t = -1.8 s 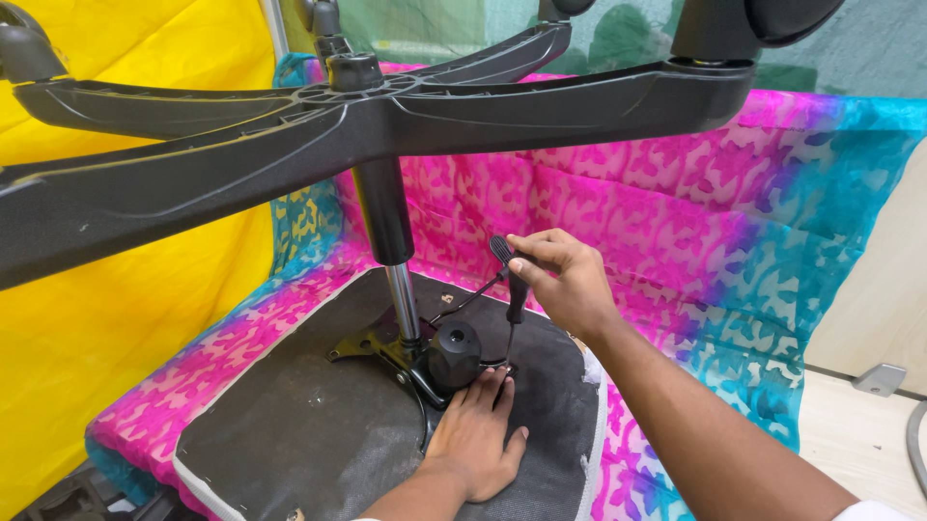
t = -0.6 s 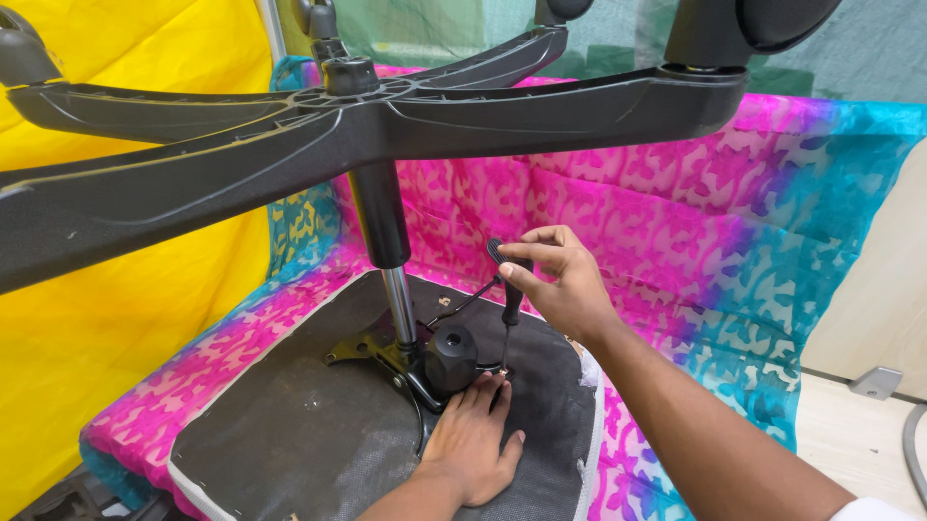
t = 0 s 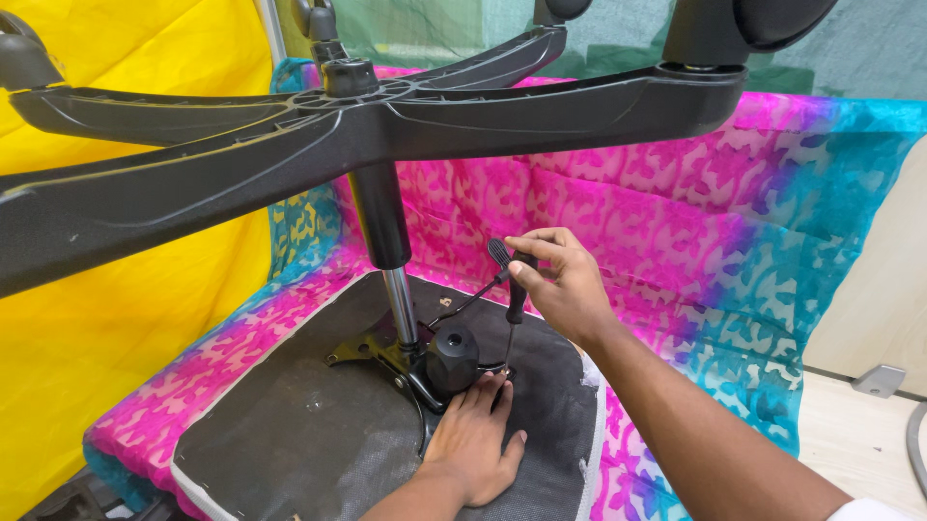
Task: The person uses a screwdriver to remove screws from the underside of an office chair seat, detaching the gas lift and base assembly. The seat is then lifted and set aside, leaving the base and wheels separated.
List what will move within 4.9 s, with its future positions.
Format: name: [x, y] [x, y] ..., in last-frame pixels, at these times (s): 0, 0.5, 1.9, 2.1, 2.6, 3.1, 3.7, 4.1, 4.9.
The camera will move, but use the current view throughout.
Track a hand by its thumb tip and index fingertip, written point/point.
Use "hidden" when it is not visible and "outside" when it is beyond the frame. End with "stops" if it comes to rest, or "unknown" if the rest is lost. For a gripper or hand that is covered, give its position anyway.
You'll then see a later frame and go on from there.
right hand: [515, 266]/[504, 241] [505, 272]/[502, 248] [518, 261]/[511, 243] [516, 260]/[508, 243] [510, 263]/[510, 245] [517, 264]/[510, 243] [518, 262]/[508, 240] [502, 268]/[522, 262] [508, 286]/[527, 278]

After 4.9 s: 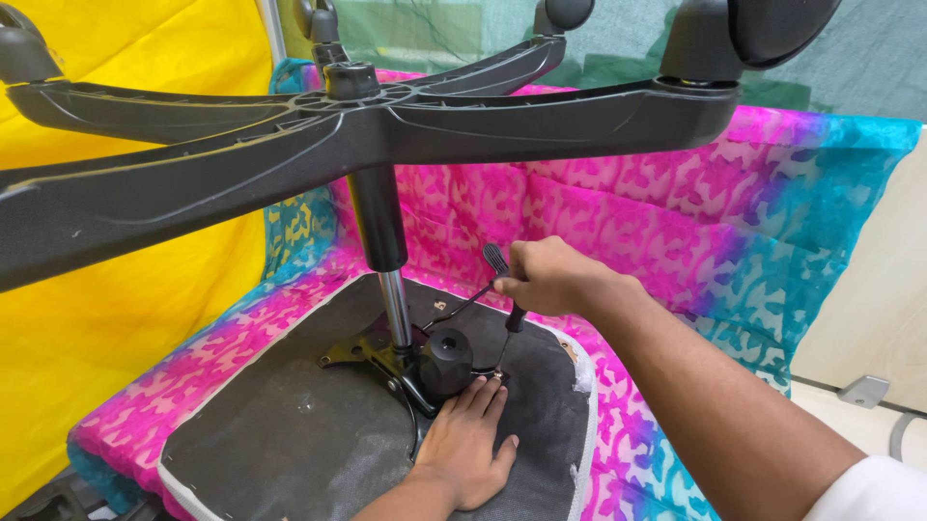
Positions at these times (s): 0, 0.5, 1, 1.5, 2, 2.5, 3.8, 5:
right hand: [503, 288]/[521, 281] [510, 303]/[516, 293] [505, 295]/[514, 277] [505, 297]/[511, 281] [503, 295]/[512, 279] [492, 272]/[508, 236] [492, 278]/[486, 247] [497, 269]/[491, 243]

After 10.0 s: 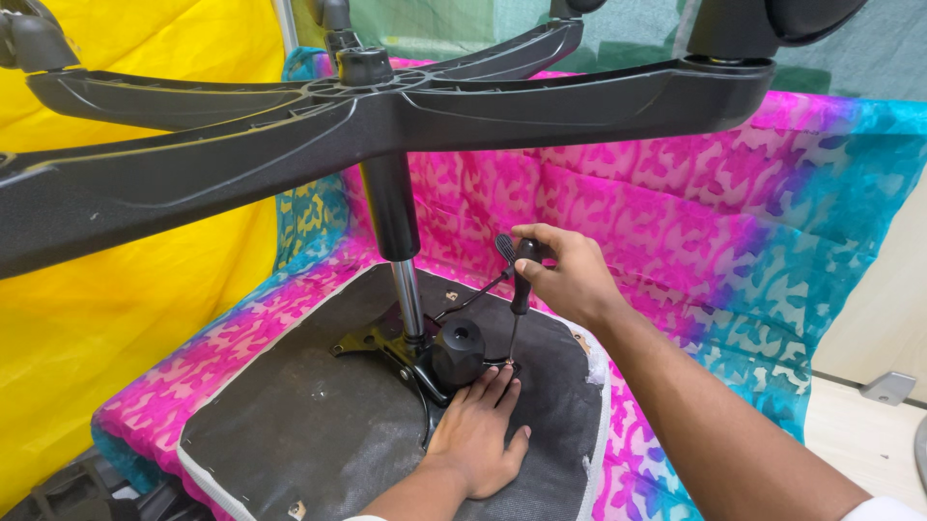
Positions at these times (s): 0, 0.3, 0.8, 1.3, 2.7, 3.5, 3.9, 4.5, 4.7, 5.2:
black-handled screwdriver: [521, 295] [522, 293] [549, 316] [527, 356] [533, 375] stops
small metal screw: [510, 363] [509, 363] [509, 362] [509, 362] [507, 360] [522, 371] [563, 398] [617, 468] [657, 508] outside
left hand: [525, 433]/[510, 382] [526, 433]/[510, 381] [525, 433]/[511, 380] [525, 432]/[511, 379] [521, 433]/[506, 392] [516, 431]/[510, 393] [509, 454]/[505, 415] [515, 471]/[510, 430] stops
right hand: [518, 264]/[515, 229] [508, 273]/[515, 236] [550, 318]/[581, 307] [536, 387]/[547, 363] [509, 355]/[508, 350] [526, 367]/[526, 357] [566, 394]/[567, 381] [619, 466]/[623, 460] [658, 509]/[667, 508] outside

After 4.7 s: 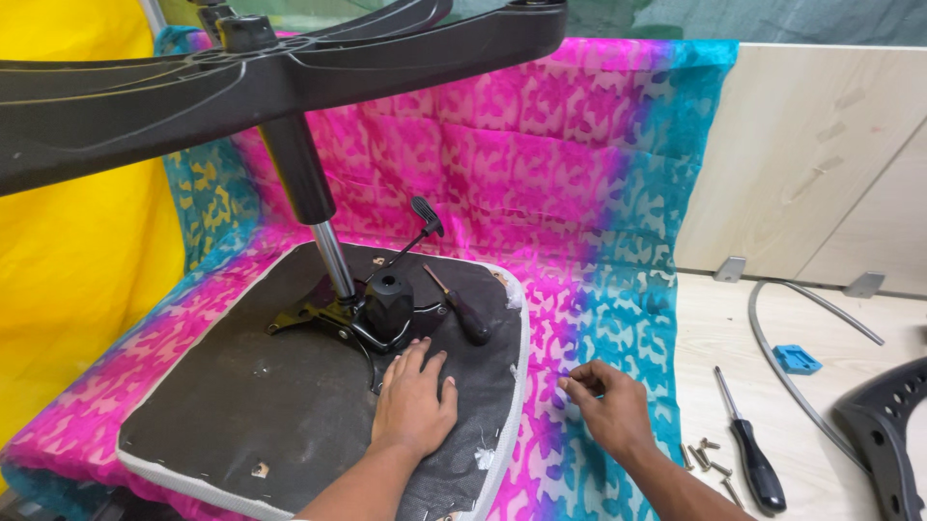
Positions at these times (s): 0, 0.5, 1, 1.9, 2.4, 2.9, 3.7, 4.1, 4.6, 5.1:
small metal screw: [563, 381] [654, 444] [653, 449] hidden hidden hidden hidden hidden hidden hidden
black wheeled chair base with gas lift and tilt mechanism: [285, 130] [285, 130] [285, 130] [285, 130] [285, 130] [285, 130] [285, 134] [282, 133] [272, 109] [445, 95]
left hand: [450, 380]/[442, 352] [450, 382]/[444, 352] [451, 380]/[445, 352] [409, 382]/[408, 374] [340, 388]/[337, 378] [319, 279]/[280, 262] [332, 188]/[324, 189] [330, 191]/[321, 192] [330, 182]/[323, 184] [494, 184]/[485, 187]
right hand: [566, 382]/[573, 382] [655, 445]/[664, 440] [661, 457]/[664, 451] [562, 383]/[554, 370] [481, 346]/[475, 334] [410, 308]/[427, 277] [370, 321]/[396, 274] [374, 319]/[389, 271] [390, 333]/[394, 271] [529, 339]/[542, 291]

